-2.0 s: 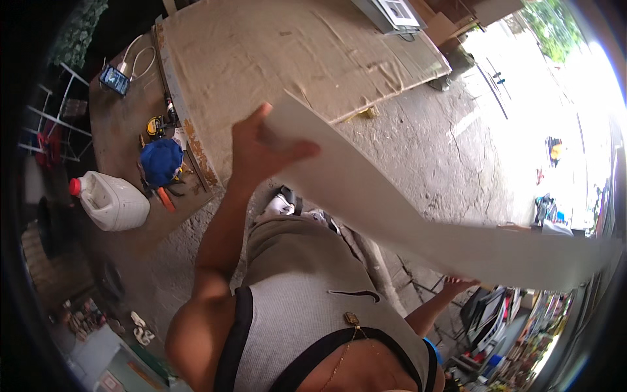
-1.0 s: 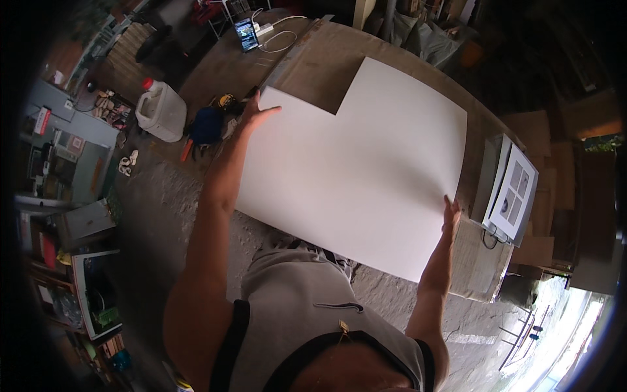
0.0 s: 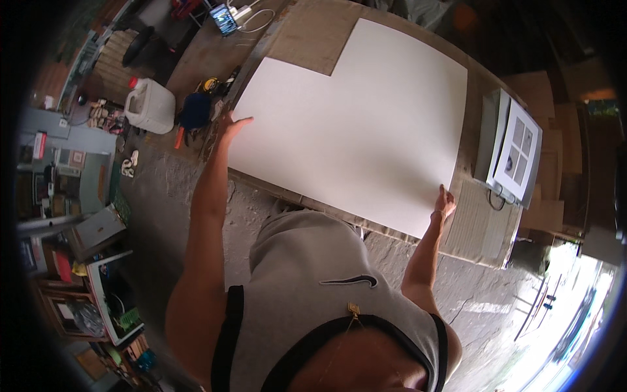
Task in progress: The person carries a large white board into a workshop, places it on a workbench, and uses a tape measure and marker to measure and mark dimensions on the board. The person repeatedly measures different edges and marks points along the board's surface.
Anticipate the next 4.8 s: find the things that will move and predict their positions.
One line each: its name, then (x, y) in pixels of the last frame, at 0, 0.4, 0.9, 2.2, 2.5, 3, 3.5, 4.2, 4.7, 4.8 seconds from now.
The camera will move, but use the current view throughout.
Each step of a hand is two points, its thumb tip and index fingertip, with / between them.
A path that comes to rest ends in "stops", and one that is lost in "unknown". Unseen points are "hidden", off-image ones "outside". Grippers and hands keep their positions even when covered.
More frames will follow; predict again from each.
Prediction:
large white notched board: (361, 127) (360, 133) (357, 134) (339, 133) stops
small white note card with red writing: hidden hidden hidden (222, 113) (219, 118) (248, 115) (259, 122) stops
left hand: (251, 122)/(230, 112) (250, 133)/(237, 121) (251, 145)/(237, 125) (224, 118)/(223, 106) (222, 119)/(221, 114) (249, 116)/(250, 115) (234, 120)/(233, 111) (80, 174)/(82, 185) stops
right hand: (440, 186)/(445, 192) (427, 192)/(443, 198) (424, 193)/(443, 196) (326, 201)/(341, 202) (327, 203)/(341, 206) (319, 197)/(332, 198) (320, 207)/(329, 209) (321, 192)/(329, 194) stops

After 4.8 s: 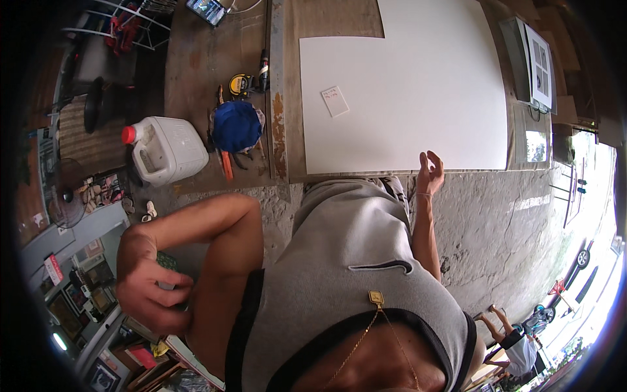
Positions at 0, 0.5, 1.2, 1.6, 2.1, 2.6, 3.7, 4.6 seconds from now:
blue cloth: (236, 125) (236, 125) (236, 125) (237, 124) (242, 142) (237, 138) stops
yellow and black tape measure: (239, 84) (239, 84) (239, 84) (239, 84) (239, 84) (241, 77) (461, 90) (503, 69)
left hand: (162, 317)/(180, 322) (181, 329)/(200, 335) (245, 159)/(236, 155) (239, 147)/(218, 142) (246, 158)/(234, 156) (237, 140)/(220, 138) (439, 90)/(430, 89) (369, 35)/(361, 36)
right hand: (422, 154)/(428, 153) (393, 132)/(400, 126) (385, 137)/(392, 131) (386, 134)/(393, 128) (287, 108)/(288, 90) (243, 95)/(239, 66) (452, 97)/(449, 88) (497, 69)/(495, 67)

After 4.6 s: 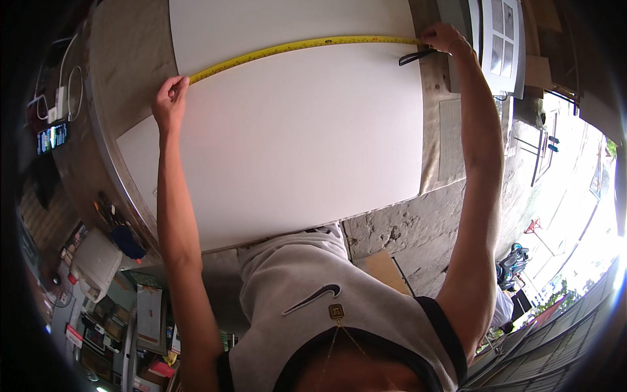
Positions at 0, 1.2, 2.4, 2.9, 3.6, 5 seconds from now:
yellow and black tape measure: (433, 41) (394, 111) (299, 154) (298, 153) (362, 206) (264, 270)
left hand: (185, 78)/(182, 80) (147, 48)/(120, 55) (266, 99)/(260, 75) (268, 100)/(259, 77) (141, 240)/(137, 226) (225, 209)/(214, 193)
right hand: (423, 41)/(421, 35) (384, 107)/(381, 103) (290, 131)/(289, 139) (293, 129)/(289, 133) (352, 198)/(354, 194) (258, 257)/(262, 252)

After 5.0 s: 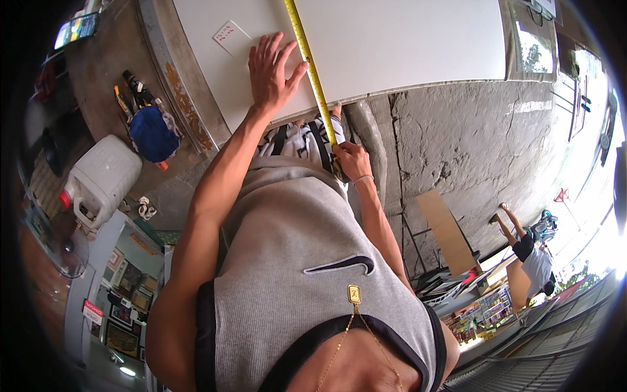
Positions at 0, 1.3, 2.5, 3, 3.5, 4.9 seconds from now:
blue cloth: (154, 133) (154, 133) (154, 133) (154, 133) (155, 129) (137, 114)
yellow and black tape measure: (342, 165) (462, 91) (428, 67) (424, 68) (433, 76) (433, 76)
left hand: (306, 64)/(294, 43) (236, 120)/(233, 119) (239, 122)/(236, 117) (239, 120)/(227, 110) (176, 132)/(159, 126) (161, 148)/(159, 151)
right hand: (334, 148)/(336, 147) (451, 93)/(452, 91) (415, 71)/(424, 65) (409, 69)/(423, 62) (380, 63)/(390, 52) (353, 76)/(356, 72)

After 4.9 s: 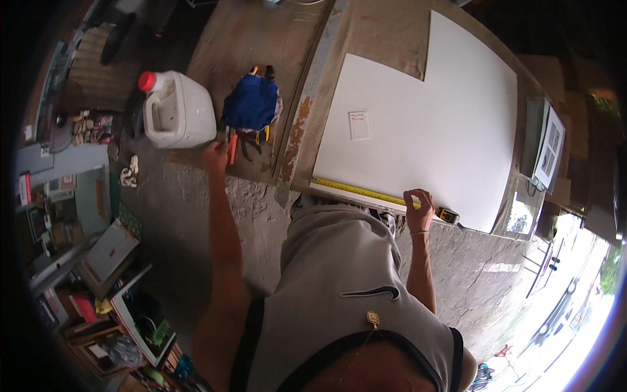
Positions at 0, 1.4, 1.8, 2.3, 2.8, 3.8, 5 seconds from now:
long-nib marker with red end: (224, 139) (520, 266) (476, 225) (413, 202) (416, 203) (456, 226) (421, 210)
left hand: (226, 144)/(219, 144) (355, 207)/(347, 208) (352, 202)/(344, 194) (379, 210)/(374, 210) (376, 204)/(370, 209) stops
right hand: (407, 195)/(410, 194) (515, 247)/(515, 238) (496, 225)/(472, 214) (411, 192)/(402, 188) (414, 194)/(408, 192) (440, 223)/(451, 215) (402, 200)/(410, 205)

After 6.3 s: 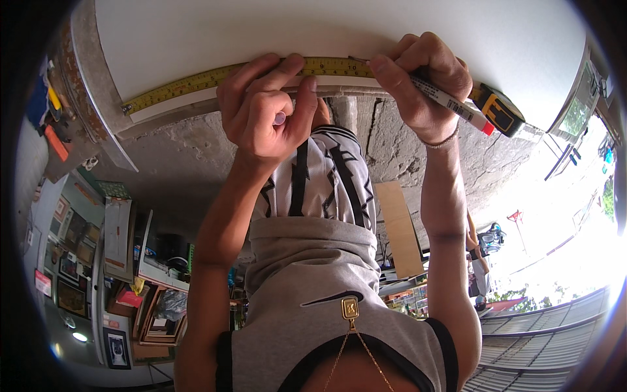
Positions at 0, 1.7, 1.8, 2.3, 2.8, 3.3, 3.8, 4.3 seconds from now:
yellow and black tape measure: (499, 111) (499, 111) (499, 111) (496, 110) (491, 114) (590, 155) hidden hidden
long-nib marker with red end: (436, 95) (485, 133) (495, 142) (511, 146) (499, 139) (546, 176) hidden hidden
small translucent marker cap: (279, 119) (275, 122) (274, 123) (208, 150) (145, 185) (98, 219) hidden hidden
left hand: (309, 77)/(283, 107) (306, 80)/(281, 109) (306, 80)/(280, 110) (204, 99)/(184, 134) (119, 118)/(112, 151) (70, 143)/(63, 153) unknown
right hand: (375, 59)/(404, 77) (480, 99)/(458, 90) (496, 127)/(472, 101) (481, 107)/(512, 103) (470, 94)/(509, 107) (526, 113)/(566, 135) unknown

